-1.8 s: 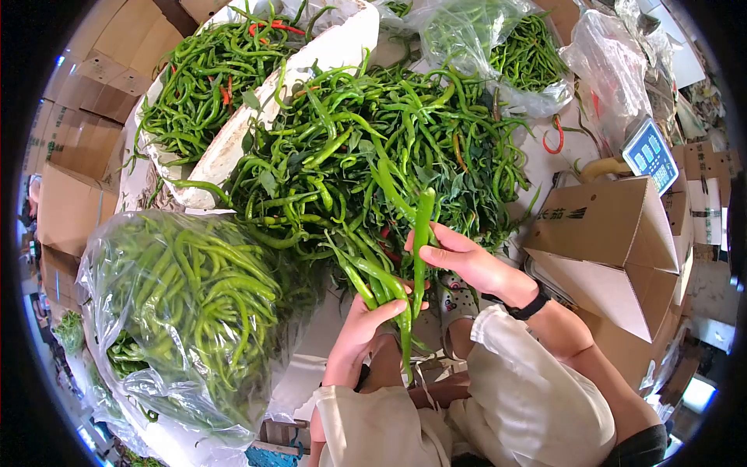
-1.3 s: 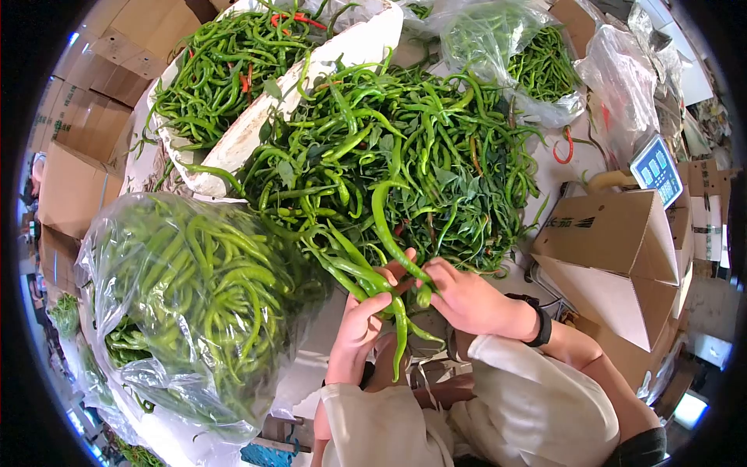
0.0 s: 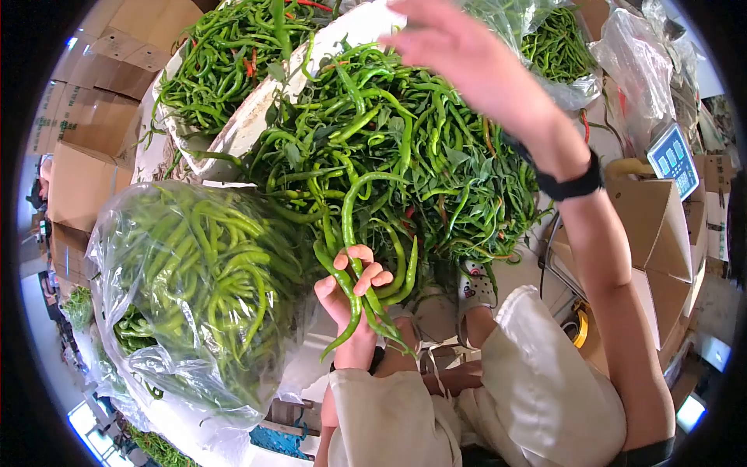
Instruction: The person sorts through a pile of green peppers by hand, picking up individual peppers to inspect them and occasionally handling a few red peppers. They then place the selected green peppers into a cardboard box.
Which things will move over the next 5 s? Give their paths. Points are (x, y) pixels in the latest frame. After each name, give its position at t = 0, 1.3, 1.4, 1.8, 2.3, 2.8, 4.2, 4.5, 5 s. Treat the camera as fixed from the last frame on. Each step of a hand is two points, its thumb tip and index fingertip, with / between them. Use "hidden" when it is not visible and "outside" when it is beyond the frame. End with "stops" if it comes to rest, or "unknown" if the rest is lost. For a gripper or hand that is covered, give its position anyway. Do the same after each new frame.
bunch of green peppers: (354, 286) (367, 267) (368, 267) (372, 266) (364, 274) (360, 273) (384, 270) (388, 267) (380, 271)
thick long green pepper: (405, 142) (419, 150) (437, 157) (417, 215) (380, 277) (374, 279) (397, 272) stops
slender wavy green pepper: hidden hidden hidden hidden hidden hidden (414, 228) outside hidden
left hand: (330, 283)/(336, 269) (382, 270)/(390, 261) (384, 270)/(391, 261) (390, 265)/(396, 255) (364, 271)/(365, 246) (365, 273)/(368, 251) (395, 268)/(398, 249) (398, 265)/(400, 249) (391, 271)/(392, 255)
right hand: (395, 66)/(383, 38) (436, 162)/(428, 150) (458, 162)/(452, 147) (487, 206)/(466, 199) (433, 299)/(395, 298) (418, 168)/(418, 160) (489, 242)/(481, 248) (418, 85)/(407, 62) (453, 159)/(459, 140)

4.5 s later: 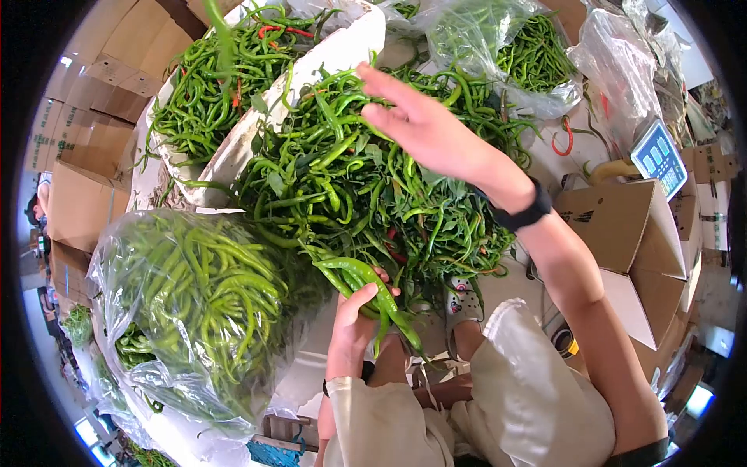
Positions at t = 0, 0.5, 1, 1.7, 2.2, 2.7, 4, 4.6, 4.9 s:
bunch of green peppers: (364, 287) (358, 291) (353, 291) (369, 289) (372, 288) (365, 288) (342, 296) (343, 289) (341, 288)
thick long green pepper: (377, 292) (373, 293) (367, 294) (380, 291) (385, 290) (378, 290) (352, 299) (358, 292) (355, 291)
handful of curled green peppers: hidden (434, 138) (452, 165) (464, 173) (468, 175) (511, 148) (276, 1) hidden hidden
left hand: (373, 285)/(376, 270) (368, 290)/(369, 275) (361, 292)/(364, 276) (375, 286)/(377, 272) (377, 284)/(380, 269) (371, 286)/(374, 271) (331, 288)/(332, 272) (349, 287)/(348, 273) (349, 288)/(347, 273)
right hand: (376, 117)/(367, 94) (428, 180)/(434, 161) (464, 179)/(463, 155) (494, 182)/(494, 172) (470, 189)/(481, 173) (505, 151)/(507, 150) outside (368, 183)/(380, 185) (353, 202)/(367, 204)

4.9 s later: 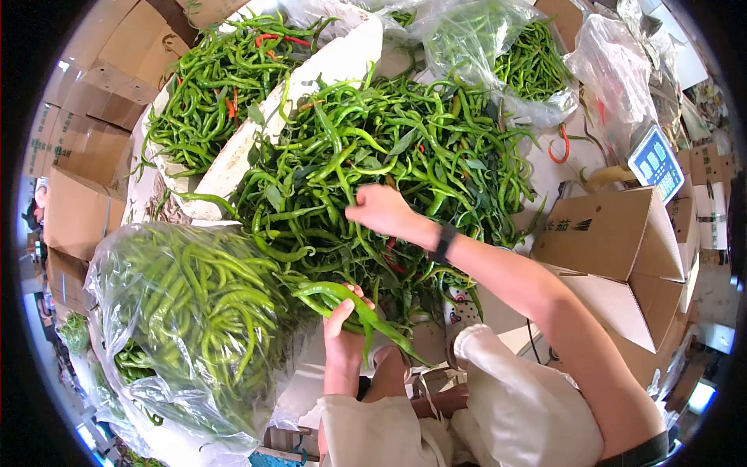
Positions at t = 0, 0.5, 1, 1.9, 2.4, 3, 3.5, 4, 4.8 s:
small green pepper: hidden (372, 171) (293, 15) hidden hidden hidden hidden hidden hidden
thin bent green pepper: hidden hidden hidden (395, 90) (391, 131) hidden hidden hidden hidden
curved green pepper: hidden hidden hidden (301, 153) (301, 153) (315, 149) (345, 155) (352, 184) (357, 260)
left hand: (350, 304)/(348, 288) (343, 306)/(344, 290) (344, 307)/(347, 293) (344, 306)/(350, 292) (342, 308)/(346, 294) (347, 306)/(350, 291) (348, 308)/(351, 292) (356, 309)/(358, 295) (362, 317)/(364, 300)
right hand: (353, 215)/(366, 217) (388, 161)/(390, 157) (323, 45)/(322, 32) (397, 98)/(401, 96) (425, 80)/(412, 94) (353, 161)/(360, 151) (399, 168)/(399, 182) (423, 195)/(407, 221) (425, 279)/(421, 255)

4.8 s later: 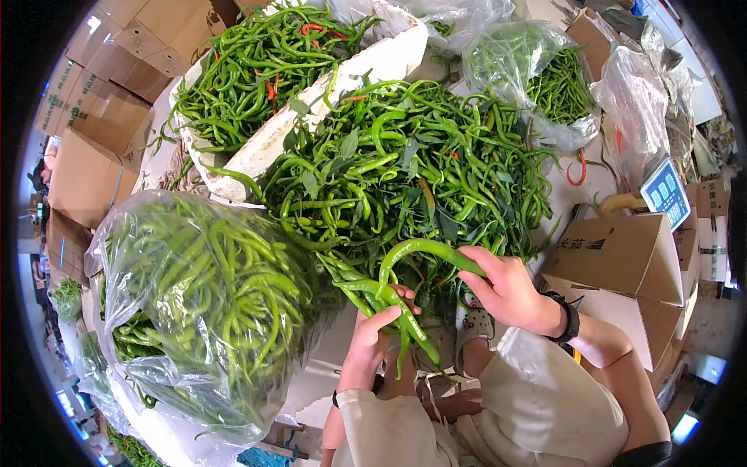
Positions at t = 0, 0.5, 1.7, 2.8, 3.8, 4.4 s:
curved green pepper: (423, 246) (415, 296) (401, 271) (416, 269) (415, 263) (410, 268)
straight long green pepper: hidden hidden hidden hidden (403, 160) (505, 176)
right hand: (464, 277)/(463, 253) (451, 305)/(426, 328) (426, 184)/(437, 178) (502, 235)/(486, 247) (406, 149)/(409, 148) (525, 207)/(509, 211)

